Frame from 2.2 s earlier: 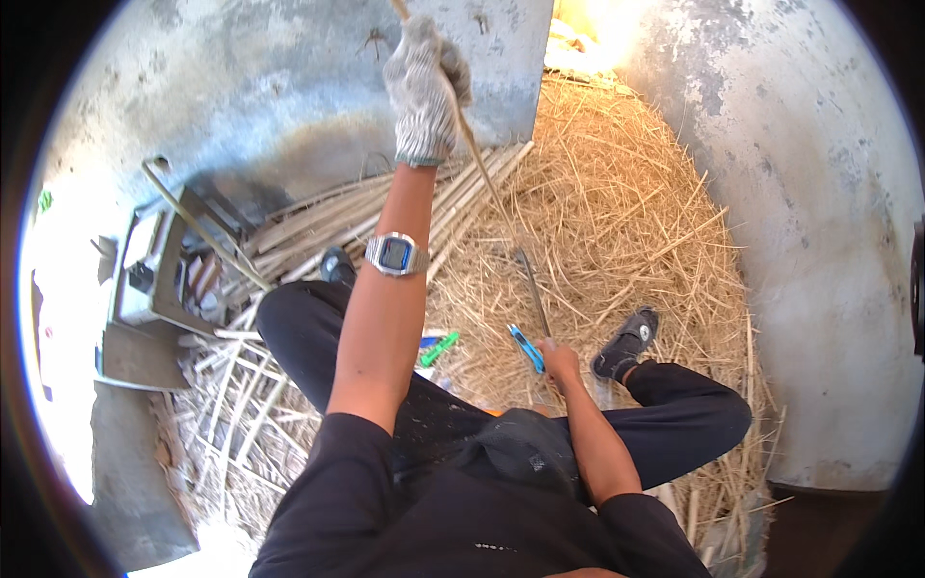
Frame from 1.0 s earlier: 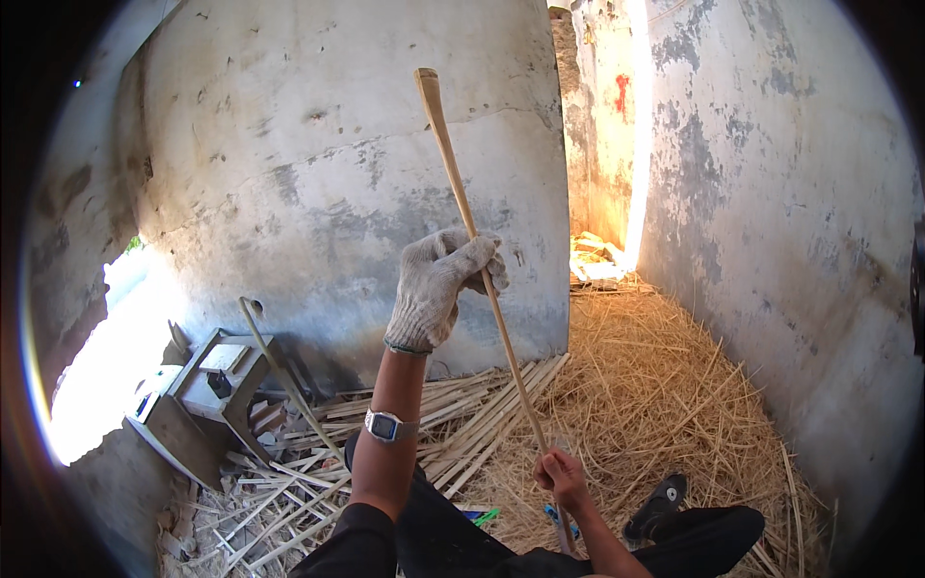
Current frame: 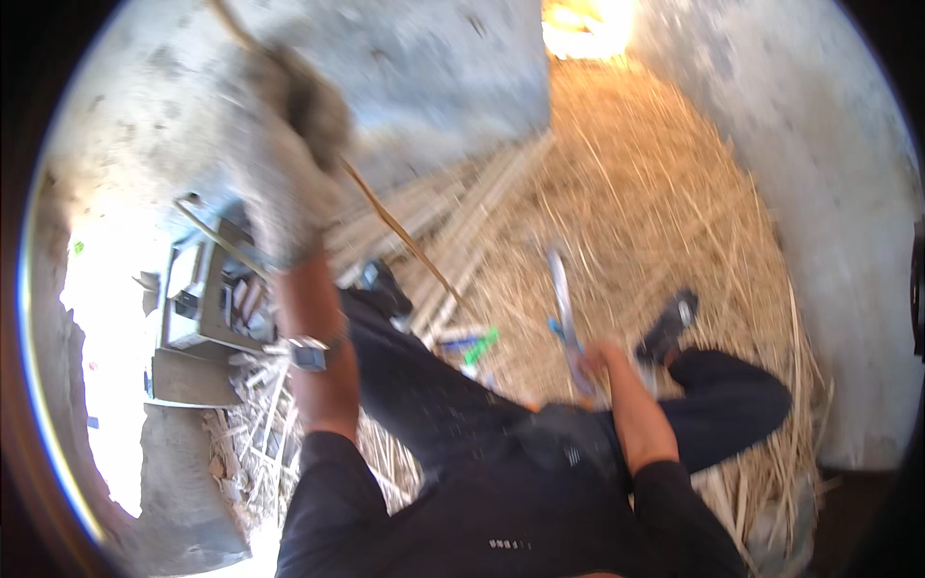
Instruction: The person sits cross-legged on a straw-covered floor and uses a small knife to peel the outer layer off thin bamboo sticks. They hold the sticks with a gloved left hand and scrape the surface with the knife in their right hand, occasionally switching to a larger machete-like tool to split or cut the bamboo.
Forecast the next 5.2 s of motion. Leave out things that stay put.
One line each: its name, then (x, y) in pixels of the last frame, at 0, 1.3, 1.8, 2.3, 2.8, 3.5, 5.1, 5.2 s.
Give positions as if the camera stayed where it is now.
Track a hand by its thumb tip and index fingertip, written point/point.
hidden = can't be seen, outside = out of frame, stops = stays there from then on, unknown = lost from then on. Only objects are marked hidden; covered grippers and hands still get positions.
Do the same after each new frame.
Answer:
thin bamboo strip: (351, 173) (473, 64) (687, 152) (486, 139) (383, 153) (470, 173) (451, 157) (448, 162)
machete with wooden handle: (565, 315) (612, 199) (805, 176) (707, 207) (575, 316) (582, 280) (538, 320) (544, 317)
left hand: (267, 58)/(310, 56) outside/(510, 2) (681, 151)/(686, 135) (440, 136)/(432, 91) (433, 170)/(431, 165) (486, 190)/(473, 183) (480, 166)/(472, 166) (479, 172)/(472, 176)
right hand: (580, 362)/(586, 362) (586, 220)/(579, 231) (790, 150)/(769, 141) (705, 178)/(691, 180) (570, 333)/(575, 341) (574, 313)/(579, 320) (538, 338)/(550, 343) (539, 334)/(552, 342)

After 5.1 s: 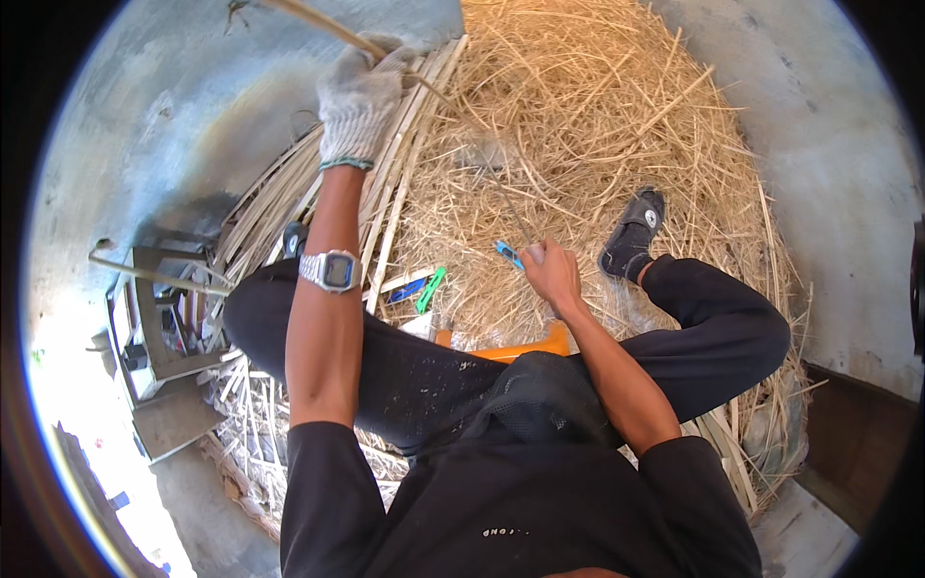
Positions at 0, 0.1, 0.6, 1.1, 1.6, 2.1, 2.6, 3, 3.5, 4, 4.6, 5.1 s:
thin bamboo strip: (373, 51) (371, 58) (365, 58) (357, 59) (407, 49) (422, 44) (394, 50) (418, 51) (411, 53) (415, 59) (351, 92) (370, 92)
machete with wooden handle: (520, 228) (527, 226) (515, 208) (576, 209) (518, 190) (526, 214) (532, 174) (516, 197) (515, 189) (516, 185) (519, 173) (506, 167)
left hand: (416, 54)/(405, 55) (416, 61)/(409, 67) (399, 64)/(383, 77) (391, 56)/(366, 75) (438, 55)/(425, 66) (459, 49)/(438, 54) (444, 63)/(413, 59) (464, 66)/(431, 55) (452, 40)/(440, 57) (428, 45)/(449, 56) (375, 67)/(395, 90) (390, 58)/(408, 87)
right hand: (523, 252)/(538, 255) (525, 247)/(541, 254) (533, 245)/(550, 251) (580, 228)/(595, 243) (523, 221)/(531, 227) (527, 238)/(536, 250) (529, 231)/(532, 245) (513, 239)/(521, 256) (516, 236)/(522, 250) (514, 231)/(525, 248) (522, 230)/(527, 237) (512, 225)/(523, 236)

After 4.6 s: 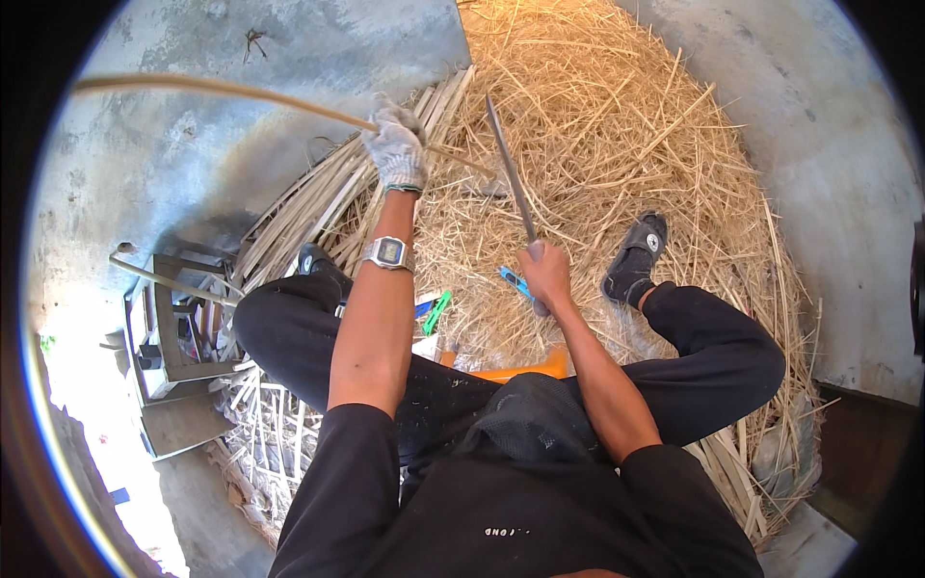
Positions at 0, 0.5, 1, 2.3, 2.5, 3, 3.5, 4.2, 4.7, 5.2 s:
thin bamboo strip: (358, 123) (375, 123) (392, 112) (379, 109) (381, 101) (367, 94) (427, 79) (431, 78) (424, 83) (446, 68)
machete with wooden handle: (520, 199) (506, 194) (518, 188) (519, 203) (513, 221) (522, 186) (514, 223) (535, 183) (521, 199) (512, 220)
left hand: (380, 100)/(398, 122) (393, 91)/(410, 119) (405, 83)/(425, 108) (389, 84)/(406, 104) (383, 81)/(400, 103) (380, 80)/(392, 90) (452, 81)/(441, 107) (454, 81)/(437, 104) (448, 83)/(431, 111) (460, 82)/(457, 87)

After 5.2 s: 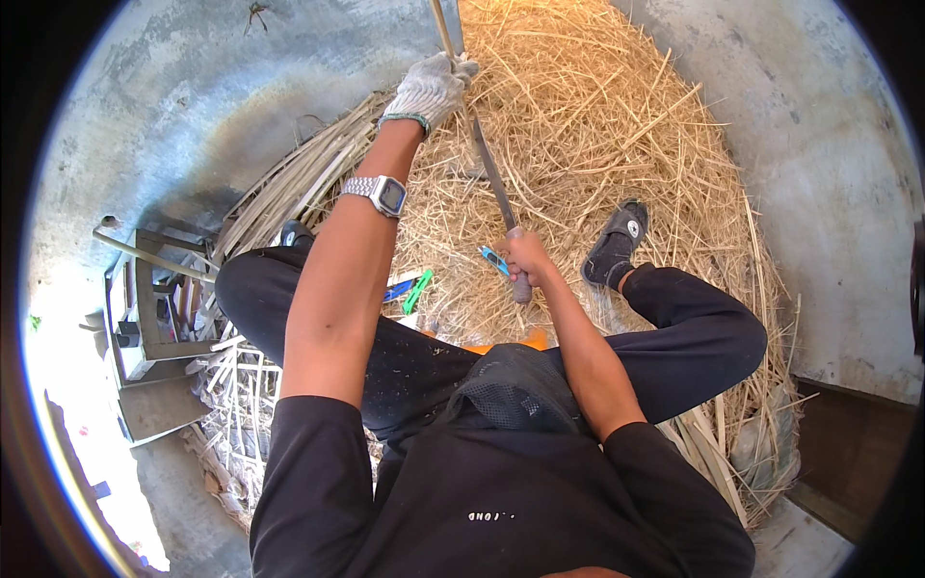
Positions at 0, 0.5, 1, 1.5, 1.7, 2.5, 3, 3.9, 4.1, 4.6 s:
thin bamboo strip: (449, 51) (457, 51) (478, 55) (459, 53) (503, 54) (482, 57) (459, 67) (482, 59) (508, 61) (472, 68)
machete with wooden handle: (502, 199) (538, 171) (522, 203) (505, 212) (516, 209) (523, 211) (505, 212) (516, 208) (527, 212) (514, 201)
left hand: (462, 64)/(458, 69) (463, 71)/(459, 73) (493, 77)/(480, 79) (468, 69)/(469, 73) (510, 77)/(502, 79) (497, 77)/(488, 79) (477, 72)/(473, 74) (496, 83)/(498, 82) (517, 85)/(507, 84) (486, 82)/(478, 81)
right hand: (495, 241)/(501, 249) (512, 212)/(517, 224) (516, 224)/(522, 245) (507, 226)/(512, 254) (527, 219)/(517, 251) (533, 217)/(530, 248) (518, 220)/(519, 252) (523, 223)/(523, 260) (538, 214)/(531, 250) (523, 206)/(524, 247)

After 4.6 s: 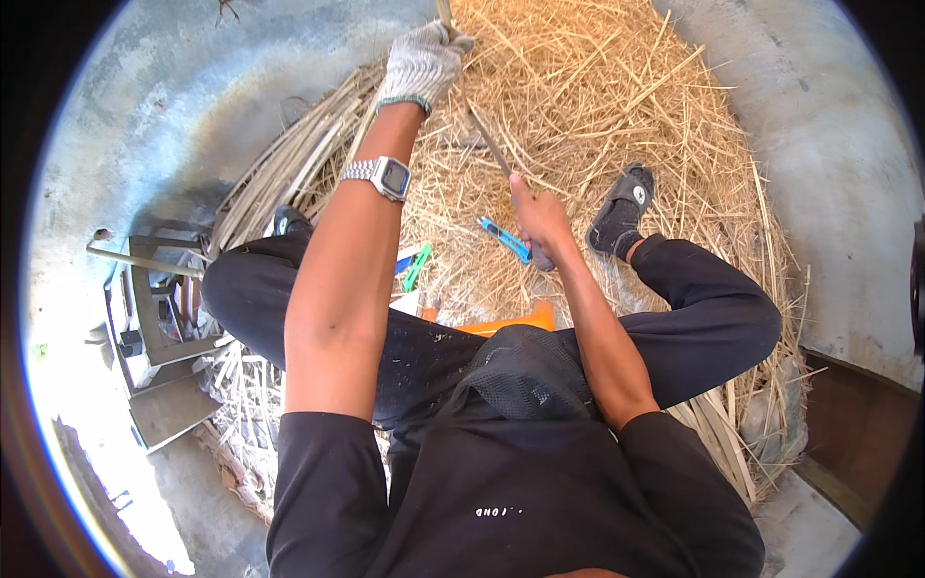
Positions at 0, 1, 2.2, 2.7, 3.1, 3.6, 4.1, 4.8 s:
thin bamboo strip: (449, 32) (429, 25) (503, 10) (442, 17) (461, 15) (375, 52) (477, 16) (405, 31)
machete with wooden handle: (506, 171) (505, 175) (524, 178) (610, 83) (512, 192) (504, 190) (550, 183) (510, 141)
left hand: (466, 45)/(457, 46) (456, 44)/(448, 45) (487, 30)/(483, 30) (463, 38)/(452, 41) (481, 34)/(471, 39) (393, 54)/(401, 53) (449, 51)/(449, 53) (415, 52)/(418, 53)
right hand: (516, 175)/(520, 218) (516, 210)/(529, 216) (511, 222)/(529, 227) (531, 158)/(539, 175) (509, 232)/(522, 237) (517, 222)/(530, 224) (532, 224)/(542, 226) (503, 200)/(509, 205)

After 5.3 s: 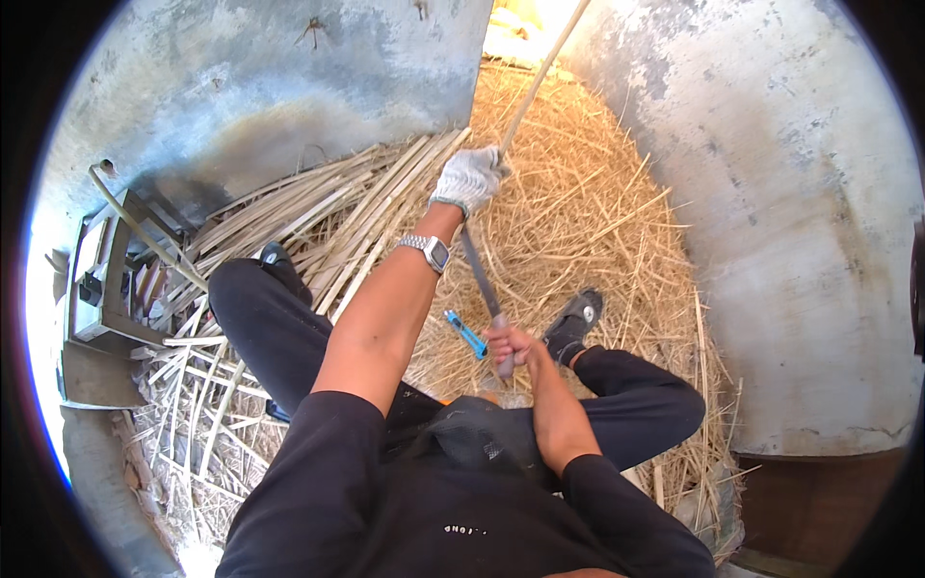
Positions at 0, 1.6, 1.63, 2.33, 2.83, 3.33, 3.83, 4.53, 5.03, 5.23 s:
thin bamboo strip: (504, 144) (497, 93) (498, 90) (507, 90) (395, 88) (384, 89) (437, 80) (420, 81) (392, 85) (369, 92)
machete with wooden handle: (486, 289) (496, 211) (497, 209) (536, 169) (497, 252) (473, 269) (470, 282) (462, 282) (472, 255) (502, 175)
left hand: (495, 159)/(489, 158) (513, 80)/(496, 125) (514, 78)/(498, 122) (534, 97)/(508, 127) (407, 65)/(415, 97) (398, 57)/(407, 92) (455, 55)/(456, 96) (443, 63)/(439, 100) (411, 63)/(412, 92) (385, 70)/(391, 95)
right hand: (480, 328)/(490, 332) (493, 207)/(510, 227) (497, 201)/(512, 222) (556, 173)/(570, 181) (484, 300)/(495, 307) (473, 306)/(486, 312) (457, 316)/(470, 322) (452, 318)/(457, 328) (469, 307)/(475, 312) (470, 219)/(477, 232)

